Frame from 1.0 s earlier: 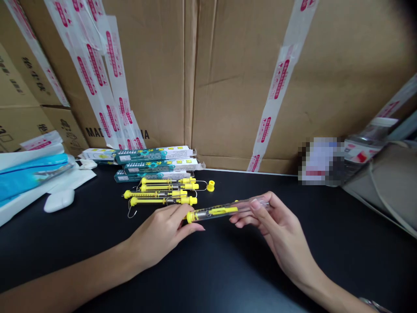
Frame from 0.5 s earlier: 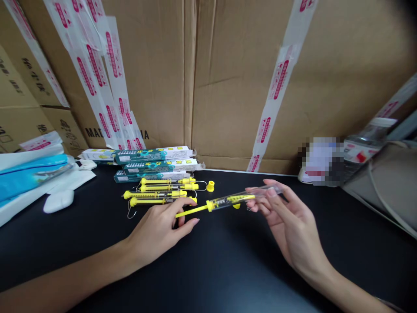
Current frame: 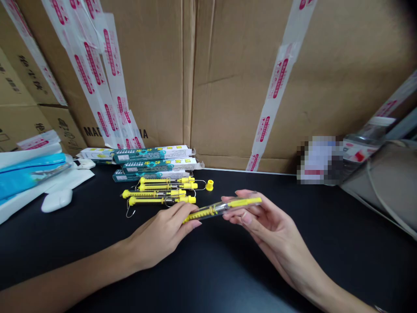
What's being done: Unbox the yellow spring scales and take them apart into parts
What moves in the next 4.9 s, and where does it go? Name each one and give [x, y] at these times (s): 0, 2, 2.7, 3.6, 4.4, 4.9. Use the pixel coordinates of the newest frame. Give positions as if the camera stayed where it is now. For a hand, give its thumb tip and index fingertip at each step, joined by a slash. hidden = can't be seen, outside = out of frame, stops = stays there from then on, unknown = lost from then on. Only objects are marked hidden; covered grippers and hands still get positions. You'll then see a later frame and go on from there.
clear plastic scale tube: [220, 209] [187, 186] [189, 190] [174, 200] [159, 189] [200, 229]
yellow rod with spring: [205, 212] [193, 202] [201, 221] [194, 222] [227, 221] [252, 219]
flat yellow adjuster stem: [245, 203] [174, 156] [184, 177] [172, 197] [194, 207] [232, 191]
metal wire hook: hidden [213, 230] [208, 257] hidden hidden [251, 265]
yellow ring end cap: [184, 218] [203, 223] [206, 233] [207, 239] [243, 231] [258, 248]
left hand: [196, 219]/[200, 215] [208, 218]/[210, 211] [213, 227]/[210, 223] [213, 228]/[195, 226] [191, 191]/[187, 204] [224, 278]/[204, 265]

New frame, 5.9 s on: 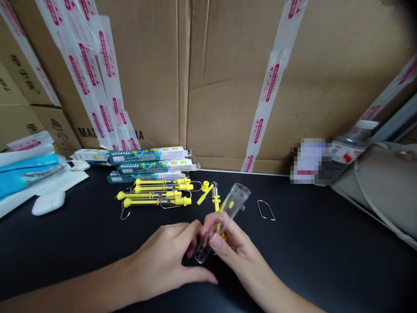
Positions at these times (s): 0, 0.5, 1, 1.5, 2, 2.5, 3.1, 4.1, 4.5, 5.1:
clear plastic scale tube: [223, 223] [214, 235] [217, 224] [262, 169] [253, 169] [252, 171] [258, 172] stops
yellow rod with spring: [217, 207] [209, 210] [190, 199] [185, 197] [192, 197] [191, 201] [191, 200] stops
flat yellow adjuster stem: [205, 195] [189, 189] [177, 185] [175, 178] [187, 179] [187, 180] [188, 180] [191, 179] [194, 179] [191, 178]
metal wire hook: hidden hidden [202, 237] [196, 228] [198, 228] [198, 227] [199, 227] [198, 231] stops
yellow ring end cap: [221, 236] [213, 233] [194, 215] [186, 206] hidden hidden [188, 219] hidden hidden [188, 223]
left hand: [216, 282]/[204, 250] [211, 244]/[214, 216] [201, 212]/[199, 219] [197, 205]/[195, 205] [199, 209]/[200, 209] [200, 215]/[199, 213] [200, 216]/[198, 214] [199, 215]/[201, 209] [199, 216]/[201, 209] [197, 205]/[201, 210]
right hand: [207, 233]/[201, 241] [213, 236]/[208, 254] [219, 228]/[206, 239] [253, 175]/[251, 169] [242, 186]/[243, 177] [241, 187]/[245, 173] [243, 188]/[251, 176] [243, 191]/[249, 181] [243, 189]/[254, 175] [251, 193]/[257, 191]

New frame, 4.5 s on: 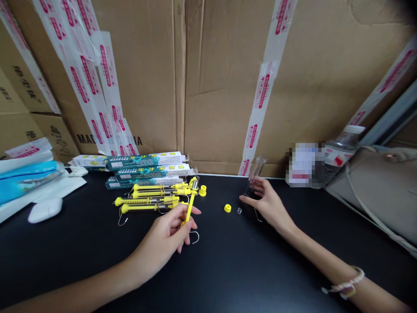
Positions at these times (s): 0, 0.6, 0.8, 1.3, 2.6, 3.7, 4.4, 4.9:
yellow rod with spring: [191, 204] [189, 202] [189, 206] [190, 212] [183, 211] [185, 217] [182, 215] [181, 214]
flat yellow adjuster stem: [192, 183] [188, 182] [186, 185] [178, 188] [165, 194] [171, 197] [164, 201] [162, 203]
metal wire hook: [195, 237] [196, 236] [196, 232] hidden [199, 239] [192, 256] [193, 251] [191, 249]
yellow ring end cap: hidden [186, 228] [187, 232] [193, 243] [195, 234] [195, 247] [196, 240] [194, 239]
left hand: [196, 220]/[198, 213] [194, 209]/[198, 215] [197, 213]/[197, 217] [204, 222]/[197, 228] [202, 222]/[192, 222] [203, 233]/[189, 233] [204, 230]/[188, 228] [201, 229]/[188, 227]
right hand: [240, 193]/[250, 179] [247, 197]/[252, 195] [215, 227]/[215, 227] [188, 255]/[187, 232] [204, 229]/[206, 237] [198, 247]/[211, 258] [196, 241]/[204, 246] [200, 237]/[203, 251]

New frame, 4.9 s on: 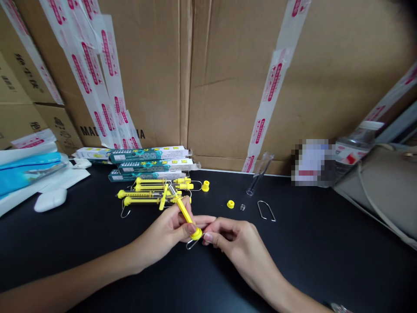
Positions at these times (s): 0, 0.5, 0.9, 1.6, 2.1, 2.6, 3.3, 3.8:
yellow rod with spring: [183, 209] [184, 211] [184, 206] [186, 206] [184, 206] [185, 206] [190, 209] [191, 228]
flat yellow adjuster stem: [164, 197] [164, 206] [163, 191] [172, 187] [169, 186] [169, 186] [177, 187] [181, 208]
metal wire hook: [193, 243] [184, 256] [217, 227] [251, 225] [226, 228] [212, 216] stops
yellow ring end cap: [196, 234] [200, 231] [194, 226] [195, 230] [192, 228] [193, 228] [196, 236] [200, 241]
left hand: [204, 225]/[190, 221] [209, 226]/[189, 222] [204, 215]/[192, 215] [206, 216]/[198, 220] [204, 212]/[197, 216] [205, 214]/[199, 215] [208, 220]/[207, 230] [205, 226]/[208, 237]
right hand: [202, 232]/[204, 246] [194, 248]/[200, 263] [220, 223]/[222, 227] [250, 213]/[251, 218] [232, 218]/[226, 222] [220, 216]/[216, 221] [196, 243]/[199, 230] [192, 248]/[194, 245]

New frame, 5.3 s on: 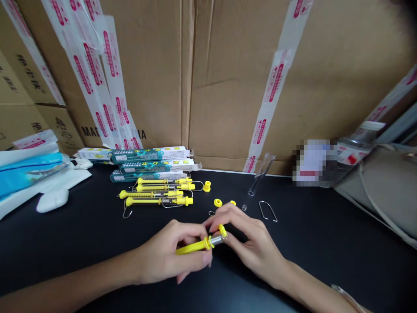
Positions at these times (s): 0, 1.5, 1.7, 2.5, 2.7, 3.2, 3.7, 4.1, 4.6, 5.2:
yellow rod with spring: [198, 246] [198, 237] [195, 237] [200, 241] [200, 240] [202, 238] [204, 230] [194, 234] [199, 226] [200, 230]
flat yellow adjuster stem: [222, 230] [214, 235] [214, 242] [217, 241] [217, 242] [213, 235] [218, 223] [243, 194] [243, 191] [245, 225]
left hand: [212, 258]/[206, 265] [207, 238]/[207, 247] [203, 237]/[202, 246] [207, 242]/[208, 251] [205, 240]/[207, 254] [206, 238]/[195, 253] [202, 233]/[194, 252] [199, 232]/[193, 249] [197, 227]/[207, 226] [198, 231]/[209, 227]
right hand: [217, 230]/[209, 234] [219, 232]/[218, 252] [216, 234]/[222, 262] [212, 247]/[211, 249] [213, 247]/[214, 253] [219, 240]/[211, 241] [223, 223]/[210, 220] [248, 194]/[235, 198] [247, 191]/[243, 191] [250, 222]/[246, 225]

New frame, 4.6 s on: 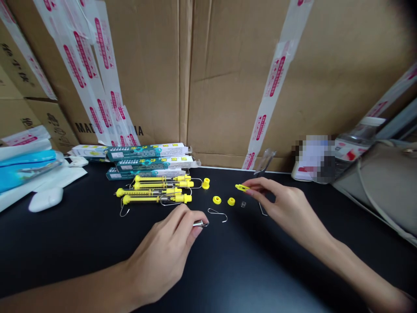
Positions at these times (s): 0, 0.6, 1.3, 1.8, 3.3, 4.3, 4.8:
yellow rod with spring: [198, 224] [198, 227] [203, 230] [209, 231] [227, 189] [225, 192] [224, 193]
flat yellow adjuster stem: [243, 188] [244, 222] hidden hidden [245, 224] stops
tall yellow flanged cap: [206, 183] [206, 183] [206, 183] [206, 183] [206, 183] [204, 192] [201, 194]
left hand: [196, 225]/[206, 224] [197, 229]/[209, 225] [202, 233]/[212, 230] [202, 232]/[197, 229] [205, 222]/[211, 221] [183, 201]/[185, 180] [182, 202]/[183, 182]
right hand: [247, 188]/[243, 188] [249, 219]/[246, 222] [222, 242]/[215, 227] [216, 242]/[216, 237] [238, 189]/[229, 186] [206, 190]/[201, 187] [232, 191]/[227, 191]

